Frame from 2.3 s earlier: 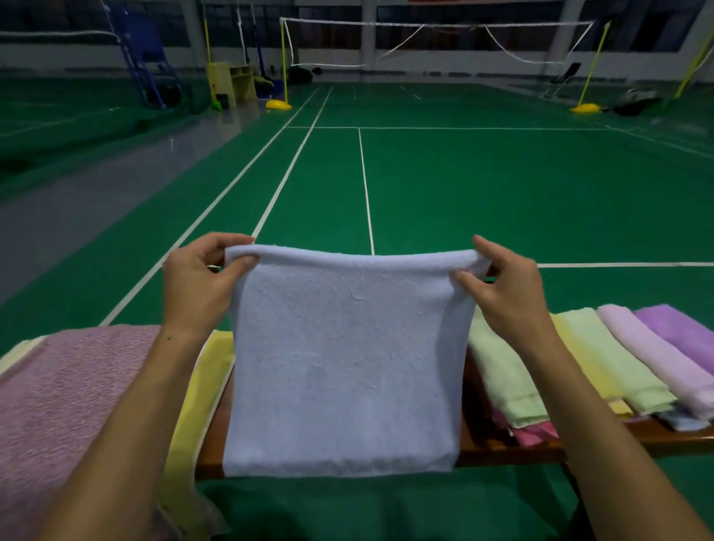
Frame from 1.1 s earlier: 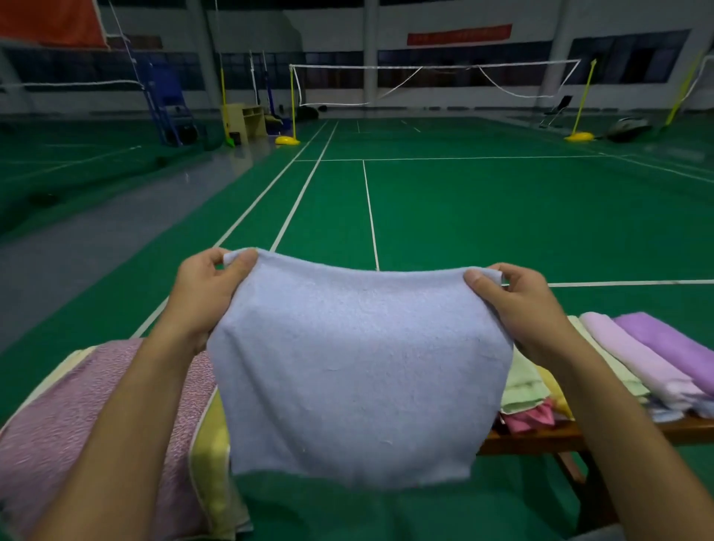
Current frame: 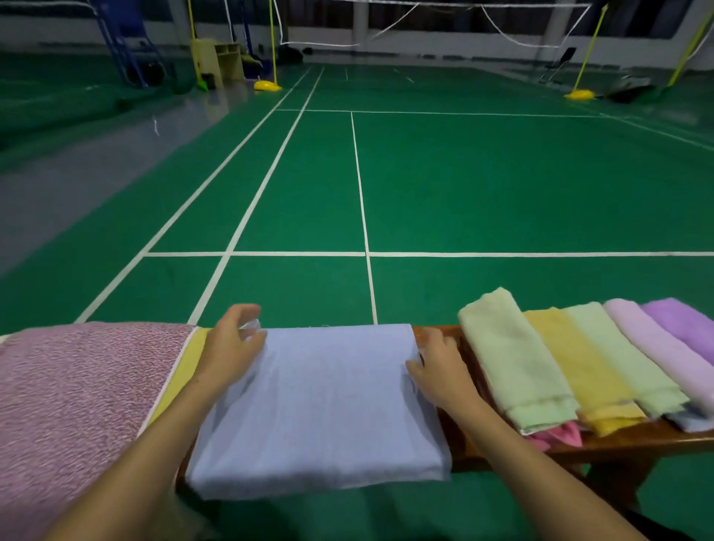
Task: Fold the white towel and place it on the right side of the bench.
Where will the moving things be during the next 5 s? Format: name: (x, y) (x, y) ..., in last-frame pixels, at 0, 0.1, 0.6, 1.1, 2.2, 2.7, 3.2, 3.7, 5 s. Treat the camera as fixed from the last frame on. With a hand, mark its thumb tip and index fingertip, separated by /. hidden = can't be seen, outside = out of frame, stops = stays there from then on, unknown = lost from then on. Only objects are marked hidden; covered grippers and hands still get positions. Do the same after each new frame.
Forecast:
pale blue-white towel: (324, 404) (326, 406) (332, 422) (315, 433) (306, 414) (292, 413) (306, 398) (357, 324) (360, 406)
left hand: (265, 331)/(261, 309) (290, 366)/(291, 341) (357, 391)/(366, 360) (360, 397)/(376, 391) (332, 355)/(319, 354) (318, 363)/(294, 352) (318, 328)/(288, 324) (292, 222)/(285, 214) (324, 326)/(313, 291)
right hand: (412, 363)/(424, 339) (407, 382)/(426, 367) (392, 416)/(388, 397) (378, 416)/(365, 382) (372, 359)/(369, 363) (352, 358)/(348, 349) (381, 326)/(377, 319) (415, 234)/(416, 222) (390, 312)/(390, 288)

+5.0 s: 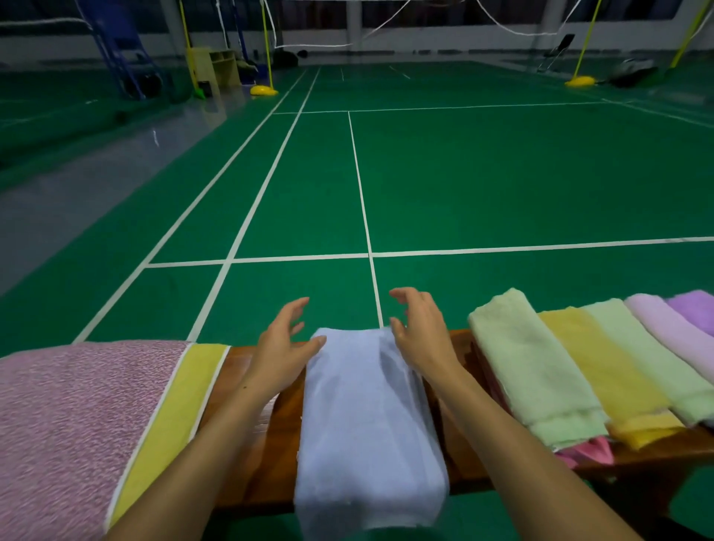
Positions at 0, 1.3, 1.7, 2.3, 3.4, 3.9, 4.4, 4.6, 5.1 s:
pale blue-white towel: (366, 424) (363, 417) (361, 396) (366, 433) (368, 418) (358, 413) (353, 413) (354, 406) (353, 387)
left hand: (323, 339)/(310, 301) (329, 512)/(327, 446) (326, 445)/(316, 436) (310, 424)/(306, 422) (308, 369)/(301, 352) (343, 429)/(334, 372) (324, 480)/(324, 421) (311, 472)/(318, 423) (301, 414)/(303, 414)
right hand: (394, 320)/(393, 294) (403, 494)/(402, 442) (397, 443)/(402, 427) (398, 413)/(415, 427) (410, 359)/(414, 350) (382, 423)/(383, 374) (387, 473)/(384, 423) (406, 464)/(388, 418) (402, 419)/(398, 396)

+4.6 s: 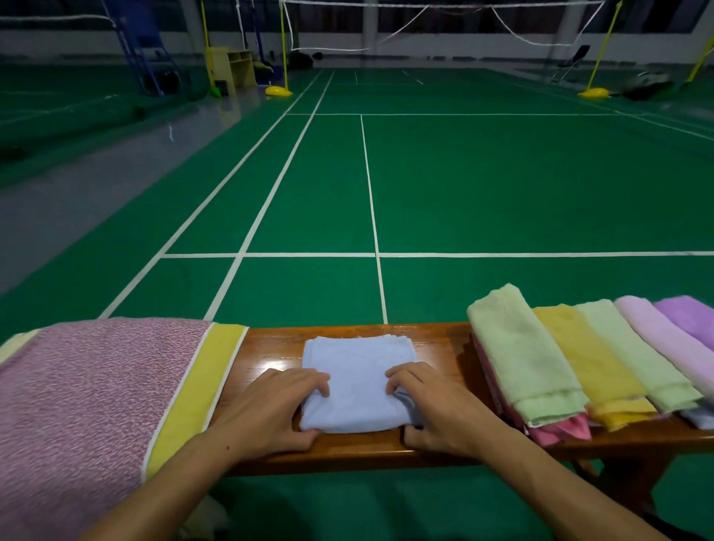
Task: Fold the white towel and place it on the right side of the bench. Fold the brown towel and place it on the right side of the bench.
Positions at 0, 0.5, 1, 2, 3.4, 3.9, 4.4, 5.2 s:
pale blue-white towel: (359, 384) (360, 366) (353, 398) (345, 410) (567, 336) (594, 349) stops
pinkish-brown speckled towel: (87, 404) (87, 404) (87, 404) (87, 404) (87, 404) (87, 404) (87, 404) (35, 425)
left hand: (321, 434)/(328, 393) (314, 384)/(316, 383) (309, 372)/(301, 379) (332, 369)/(317, 372) (577, 371)/(560, 331) (490, 348)/(484, 317) (202, 373)/(186, 362) (192, 386)/(190, 391)
right hand: (405, 432)/(390, 392) (403, 392)/(400, 374) (397, 369)/(411, 367) (348, 415)/(363, 374) (593, 357)/(576, 330) (539, 328)/(529, 311) (268, 375)/(266, 368) (190, 366)/(180, 380)

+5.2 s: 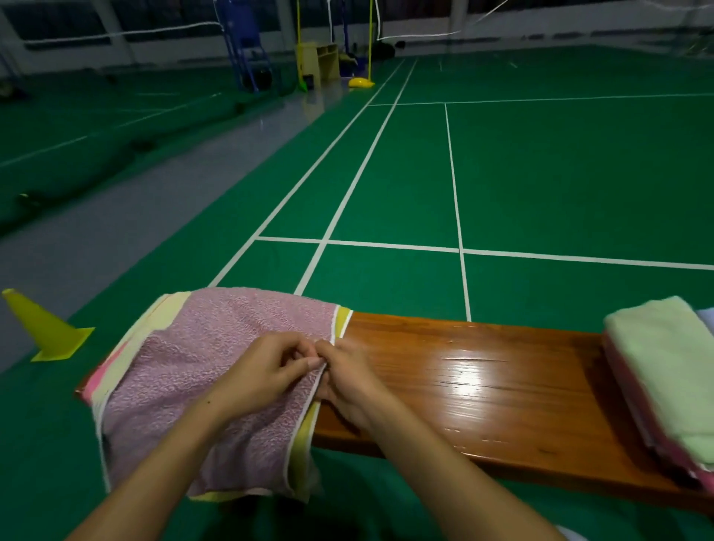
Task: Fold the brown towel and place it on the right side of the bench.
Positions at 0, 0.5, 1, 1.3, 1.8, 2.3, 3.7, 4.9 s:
pinkish-brown speckled towel: (206, 374) (422, 399) (473, 409) (475, 411) (501, 394) (516, 348) (462, 394) (483, 412)
left hand: (318, 360)/(317, 364) (390, 400)/(385, 366) (420, 371)/(385, 337) (397, 353)/(399, 340) (390, 287)/(392, 256) (387, 223)/(379, 216) (374, 281)/(362, 286) (508, 389)/(520, 363)
right hand: (312, 341)/(302, 352) (510, 330)/(498, 343) (549, 397)/(542, 368) (552, 371)/(541, 357) (610, 308)/(621, 276) (654, 250)/(673, 215) (542, 302)/(547, 314) (545, 402)/(560, 372)

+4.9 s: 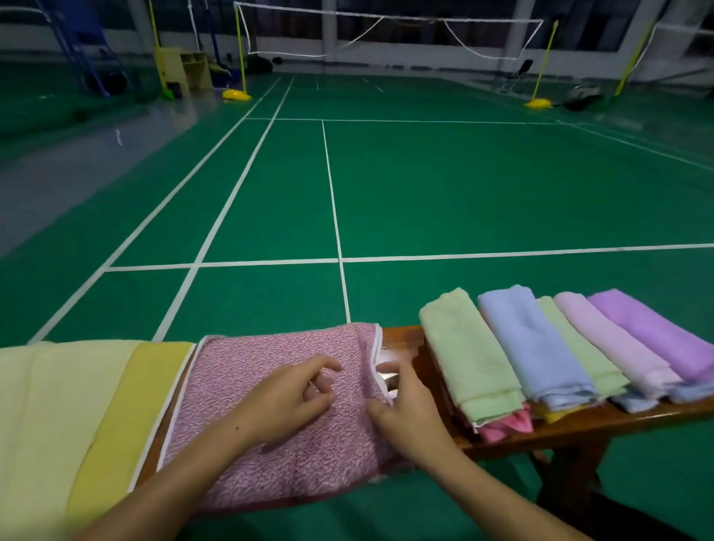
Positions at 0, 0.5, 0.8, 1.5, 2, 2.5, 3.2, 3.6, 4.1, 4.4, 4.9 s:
pinkish-brown speckled towel: (296, 429) (279, 436) (272, 433) (262, 427) (264, 414) (279, 396) (307, 311) (309, 392) (318, 411) (316, 424) (316, 424)
left hand: (336, 396)/(345, 368) (343, 401)/(350, 388) (331, 386)/(330, 376) (299, 369)/(291, 359) (270, 356)/(260, 344) (267, 323)/(242, 322) (241, 226)/(233, 219) (240, 234)/(232, 233) (275, 306)/(264, 309) (266, 313)/(250, 285) (274, 400)/(277, 372)
right hand: (368, 400)/(378, 369) (356, 418)/(356, 355) (366, 432)/(372, 397) (342, 381)/(345, 387) (323, 350)/(325, 359) (346, 315)/(341, 311) (370, 224)/(379, 199) (370, 235)/(383, 201) (346, 297)/(356, 286) (352, 313)/(361, 296) (351, 413)/(348, 399)

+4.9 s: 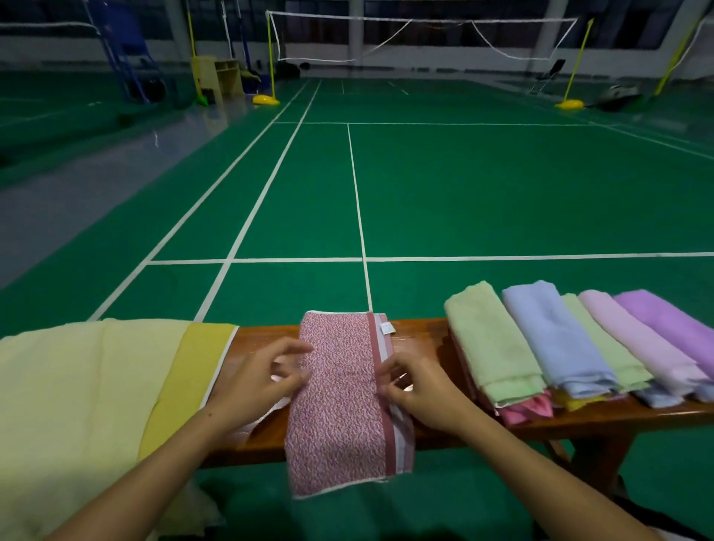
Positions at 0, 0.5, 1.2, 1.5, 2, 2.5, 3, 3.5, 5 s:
pinkish-brown speckled towel: (347, 402) (348, 386) (352, 377) (351, 367) (352, 392) (354, 397) (352, 390) (349, 388) (349, 372)
left hand: (312, 374)/(314, 349) (327, 409)/(328, 380) (320, 424)/(320, 400) (322, 402)/(319, 391) (319, 406)/(306, 406) (315, 350)/(328, 366) (316, 349)/(311, 349) (307, 340)/(288, 338) (313, 408)/(328, 379)
right hand: (380, 390)/(378, 378) (367, 396)/(373, 384) (378, 425)/(376, 396) (378, 404)/(385, 397) (387, 408)/(392, 411) (393, 338)/(382, 358) (391, 352)/(387, 361) (398, 334)/(408, 344) (384, 411)/(368, 373)

